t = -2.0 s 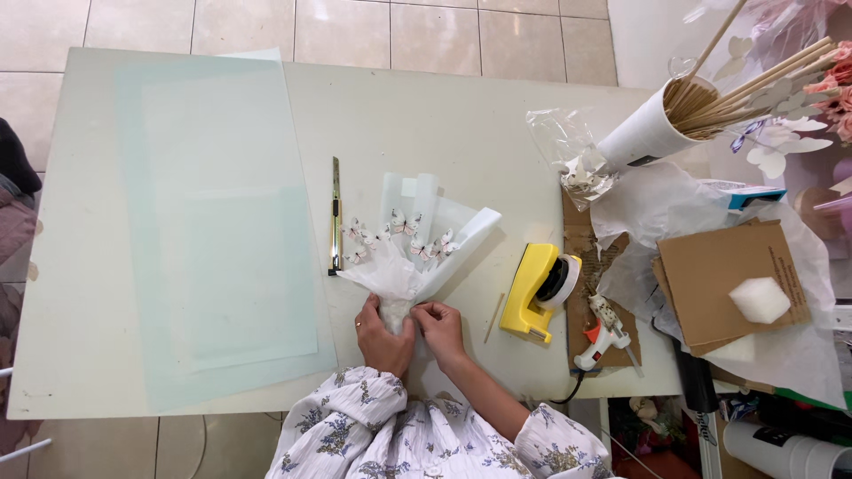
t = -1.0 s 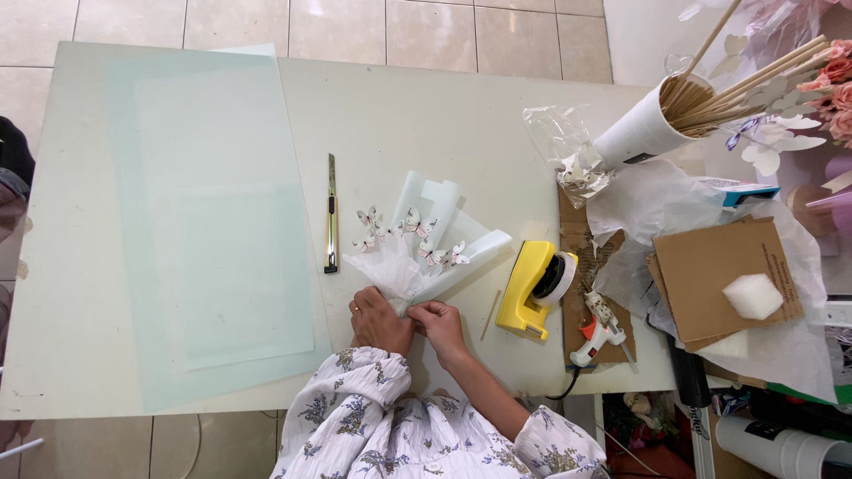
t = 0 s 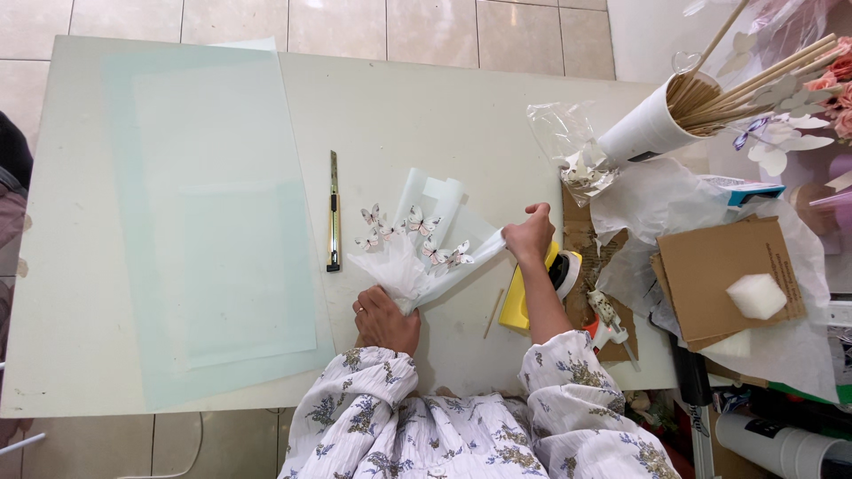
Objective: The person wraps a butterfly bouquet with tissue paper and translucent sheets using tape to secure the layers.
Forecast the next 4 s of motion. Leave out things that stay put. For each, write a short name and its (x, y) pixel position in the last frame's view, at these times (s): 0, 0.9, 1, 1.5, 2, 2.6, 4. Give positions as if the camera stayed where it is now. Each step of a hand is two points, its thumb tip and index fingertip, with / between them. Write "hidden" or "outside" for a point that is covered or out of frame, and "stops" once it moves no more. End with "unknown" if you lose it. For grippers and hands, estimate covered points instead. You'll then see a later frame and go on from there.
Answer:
right hand: (510, 235)/(530, 213) (502, 232)/(513, 214) (509, 215)/(519, 202) (561, 285)/(565, 290) (541, 312)/(547, 308) (570, 309)/(565, 312) (452, 342)/(443, 330)

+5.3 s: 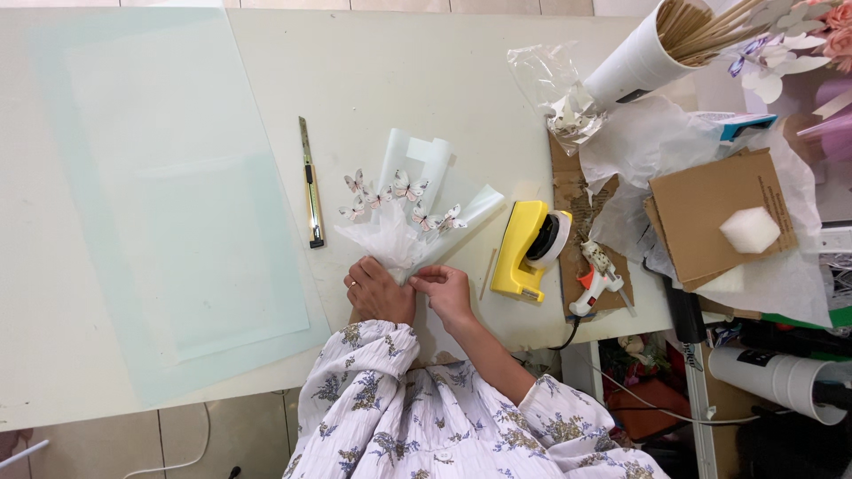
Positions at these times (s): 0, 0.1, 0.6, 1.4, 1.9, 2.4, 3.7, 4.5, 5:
butterfly bouquet wrapped in white tissue and translucent sheets: (398, 226) (398, 227) (397, 226) (397, 227) (398, 228) (398, 229) (404, 227) (392, 220) (376, 217)
left hand: (409, 284)/(374, 265) (409, 283)/(373, 265) (412, 282)/(373, 265) (406, 282)/(370, 264) (406, 284)/(372, 264) (403, 281)/(369, 264) (408, 274)/(376, 262) (393, 271)/(379, 252) (373, 277)/(355, 264)
right hand: (410, 280)/(419, 272) (407, 281)/(416, 274) (414, 279)/(413, 280) (410, 279)/(410, 276) (409, 278)/(407, 275) (413, 272)/(413, 271) (398, 265)/(405, 277) (395, 273)/(402, 265) (383, 280)/(384, 270)

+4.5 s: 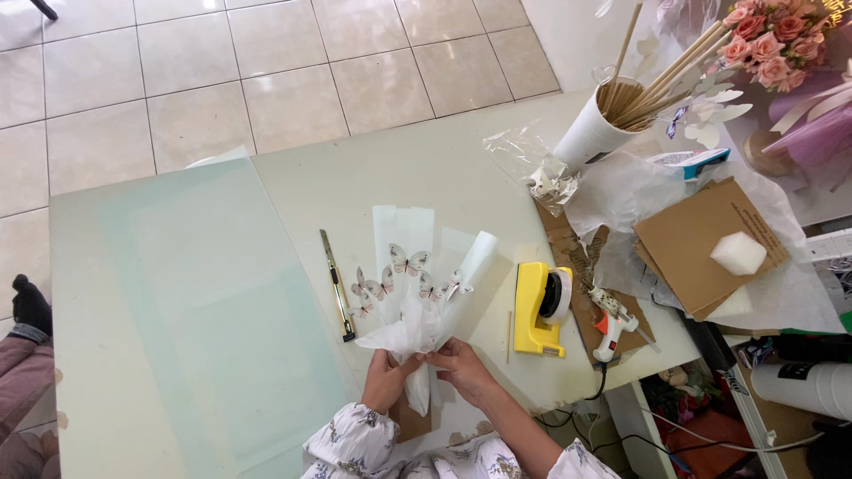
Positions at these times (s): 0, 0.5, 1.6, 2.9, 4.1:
butterfly bouquet wrapped in white tissue and translucent sheets: (413, 306) (399, 307) (393, 304) (373, 312) (367, 306)
left hand: (421, 354)/(406, 337) (405, 362)/(387, 352) (420, 365)/(384, 350) (389, 360)/(358, 356) (380, 359)/(347, 357)
right hand: (423, 354)/(428, 345) (414, 364)/(414, 353) (408, 357)/(408, 347) (452, 250)/(482, 234) (453, 267)/(466, 233)

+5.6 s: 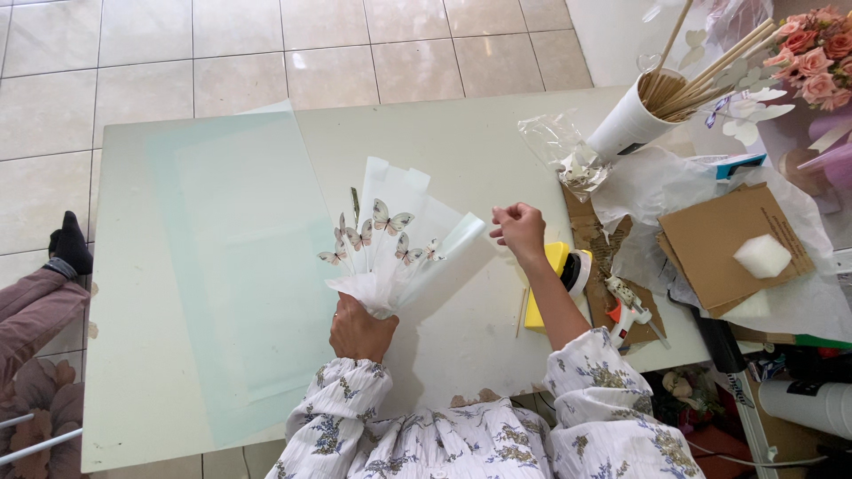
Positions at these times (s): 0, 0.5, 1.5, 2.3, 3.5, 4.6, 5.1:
butterfly bouquet wrapped in white tissue and translucent sheets: (385, 259) (379, 251) (400, 242) (417, 247) (429, 255) (429, 254) (463, 265)
left hand: (387, 318)/(356, 305) (389, 305)/(350, 289) (406, 299)/(371, 283) (422, 319)/(461, 271) (431, 328)/(466, 282) (432, 330)/(460, 295) (462, 338)/(466, 285)
right hand: (494, 210)/(497, 218) (488, 320)/(494, 329) (591, 290)/(595, 299) (565, 341)/(566, 352) (558, 366)/(559, 373) (561, 346)/(562, 350) (493, 329)/(487, 330)

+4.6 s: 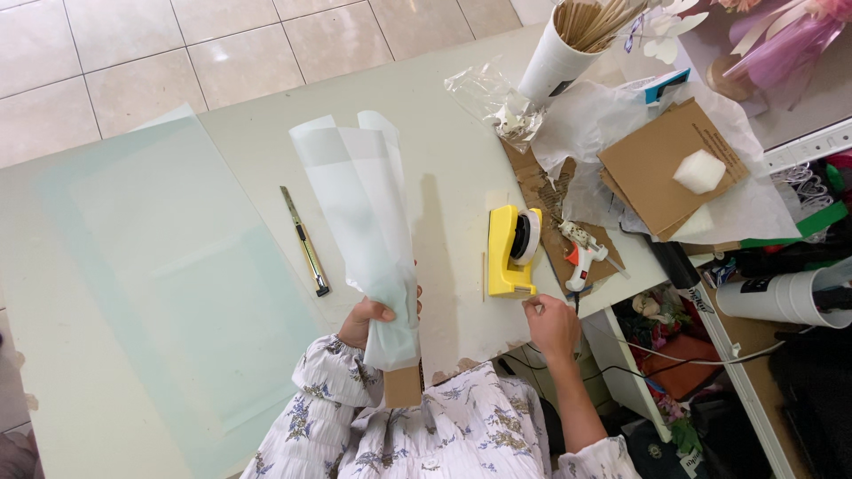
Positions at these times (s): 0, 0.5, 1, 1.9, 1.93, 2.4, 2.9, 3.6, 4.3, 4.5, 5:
butterfly bouquet wrapped in white tissue and translucent sheets: (371, 243) (406, 249) (397, 243) (373, 237) (373, 237) (379, 237) (376, 239) (319, 253) (293, 248) (307, 246) (369, 239)
left hand: (391, 320)/(413, 278) (423, 321)/(418, 266) (427, 315)/(412, 262) (411, 321)/(400, 270) (410, 321)/(400, 270) (416, 317)/(397, 262) (412, 315)/(399, 259) (373, 336)/(393, 249) (356, 321)/(367, 240) (366, 322)/(388, 261) (421, 320)/(402, 267)
right hand: (526, 303)/(527, 305) (444, 309)/(440, 311) (426, 288)/(434, 288) (419, 300)/(416, 291) (421, 299)/(416, 291) (432, 289)/(416, 288) (433, 288)/(418, 269) (431, 302)/(426, 285) (442, 307)/(437, 289) (440, 295)/(433, 284) (402, 301)/(410, 289)

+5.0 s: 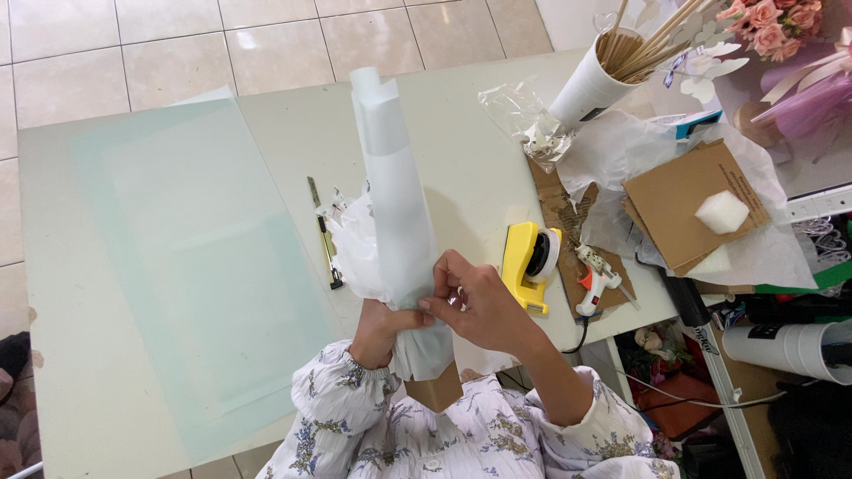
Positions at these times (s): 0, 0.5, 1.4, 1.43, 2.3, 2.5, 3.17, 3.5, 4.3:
butterfly bouquet wrapped in white tissue and translucent sheets: (397, 237) (400, 238) (378, 245) (378, 245) (350, 257) (356, 251) (359, 240) (355, 238) (365, 238)
left hand: (438, 323)/(423, 269) (435, 327)/(418, 275) (425, 342)/(423, 286) (425, 343)/(423, 288) (426, 340)/(424, 310) (408, 335)/(408, 305) (403, 329)/(428, 267) (400, 325)/(424, 277) (408, 329)/(435, 281)
right hand: (425, 301)/(435, 290) (424, 290)/(444, 276) (426, 321)/(440, 275) (426, 321)/(440, 275) (411, 315)/(422, 294) (407, 325)/(421, 288) (550, 274)/(553, 281) (560, 328)/(557, 335) (532, 318)/(545, 335)

